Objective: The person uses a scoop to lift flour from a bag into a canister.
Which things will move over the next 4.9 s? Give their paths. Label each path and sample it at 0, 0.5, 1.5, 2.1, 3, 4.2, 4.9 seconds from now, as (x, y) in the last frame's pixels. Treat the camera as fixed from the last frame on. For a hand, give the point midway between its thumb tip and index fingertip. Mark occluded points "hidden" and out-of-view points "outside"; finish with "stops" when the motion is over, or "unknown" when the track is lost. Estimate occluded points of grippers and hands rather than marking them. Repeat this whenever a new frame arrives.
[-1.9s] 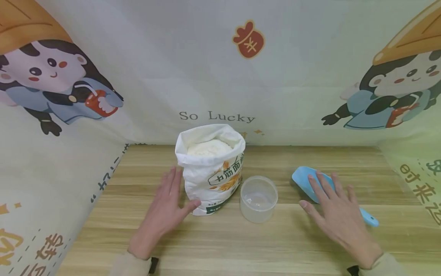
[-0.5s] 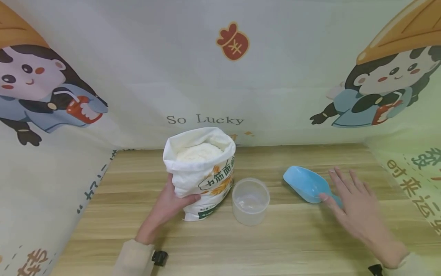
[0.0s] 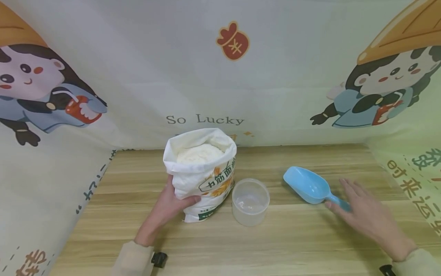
blue plastic scoop: (311, 187) (312, 187) (313, 186) (296, 164) (232, 136) (219, 153) (216, 157)
right hand: (319, 187) (315, 195) (320, 191) (306, 168) (259, 137) (241, 141) (238, 147)

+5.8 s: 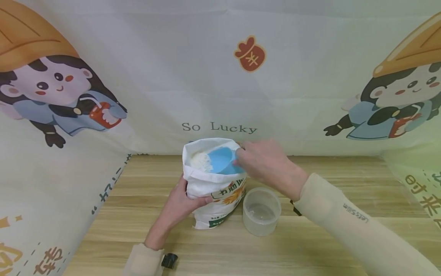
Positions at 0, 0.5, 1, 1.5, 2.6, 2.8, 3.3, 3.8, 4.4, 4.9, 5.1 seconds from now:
blue plastic scoop: (223, 160) (220, 160) (221, 155) (226, 151) (240, 145) (246, 145) (268, 150) (288, 169) (295, 190) (292, 199) (290, 199)
left hand: (202, 180) (200, 178) (200, 178) (202, 182) (200, 187) stops
right hand: (232, 163) (229, 163) (233, 155) (239, 154) (257, 150) (263, 151) (284, 157) (303, 174) (309, 189) (307, 195) (304, 195)

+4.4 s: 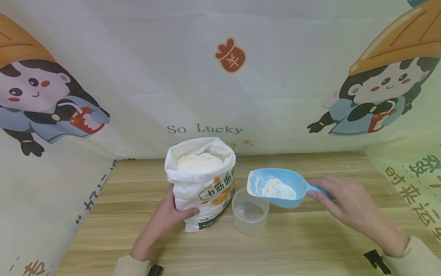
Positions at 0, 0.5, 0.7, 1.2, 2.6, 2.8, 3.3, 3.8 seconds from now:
blue plastic scoop: (281, 188) (278, 196) (277, 197) (272, 196) (265, 195) (267, 193) (279, 189) (290, 189)
clear plastic canister: (250, 211) (250, 211) (250, 211) (250, 211) (254, 210) (256, 209) (268, 207) (271, 206)
right hand: (294, 187) (292, 193) (289, 192) (282, 189) (273, 183) (276, 183) (288, 180) (298, 184)

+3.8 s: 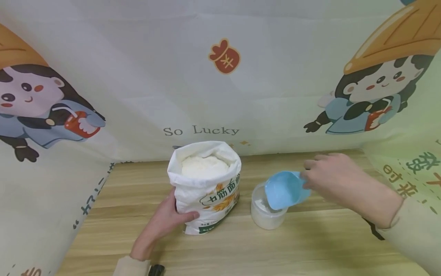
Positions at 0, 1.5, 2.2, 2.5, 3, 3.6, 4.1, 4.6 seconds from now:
blue plastic scoop: (287, 189) (242, 154) (230, 158) (231, 166) (233, 171) (228, 173) (225, 175) (224, 175)
left hand: (193, 195) (191, 189) (189, 187) (190, 186) (189, 186) stops
right hand: (295, 184) (259, 153) (245, 156) (243, 160) (248, 164) (243, 164) (241, 167) (240, 167)

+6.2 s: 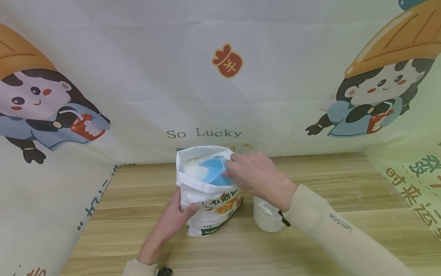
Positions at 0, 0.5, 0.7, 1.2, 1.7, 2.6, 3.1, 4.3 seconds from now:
blue plastic scoop: (216, 171) (216, 169) (216, 167) (219, 165) (224, 159) (228, 155) (235, 152) (288, 170)
right hand: (224, 173) (226, 171) (230, 168) (235, 165) (238, 160) (244, 158) (252, 156) (303, 173)

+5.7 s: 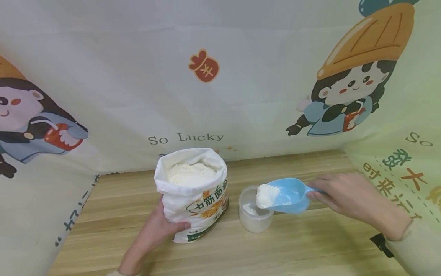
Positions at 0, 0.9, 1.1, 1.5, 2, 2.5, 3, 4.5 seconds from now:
blue plastic scoop: (287, 195) (278, 194) (277, 194) (274, 195) (271, 193) (268, 192) (269, 192) (263, 164)
left hand: (180, 201) (181, 202) (181, 202) (181, 202) (181, 202) (183, 203) (184, 203) (176, 190)
right hand: (298, 190) (283, 187) (281, 187) (279, 187) (279, 183) (279, 182) (279, 186) (279, 163)

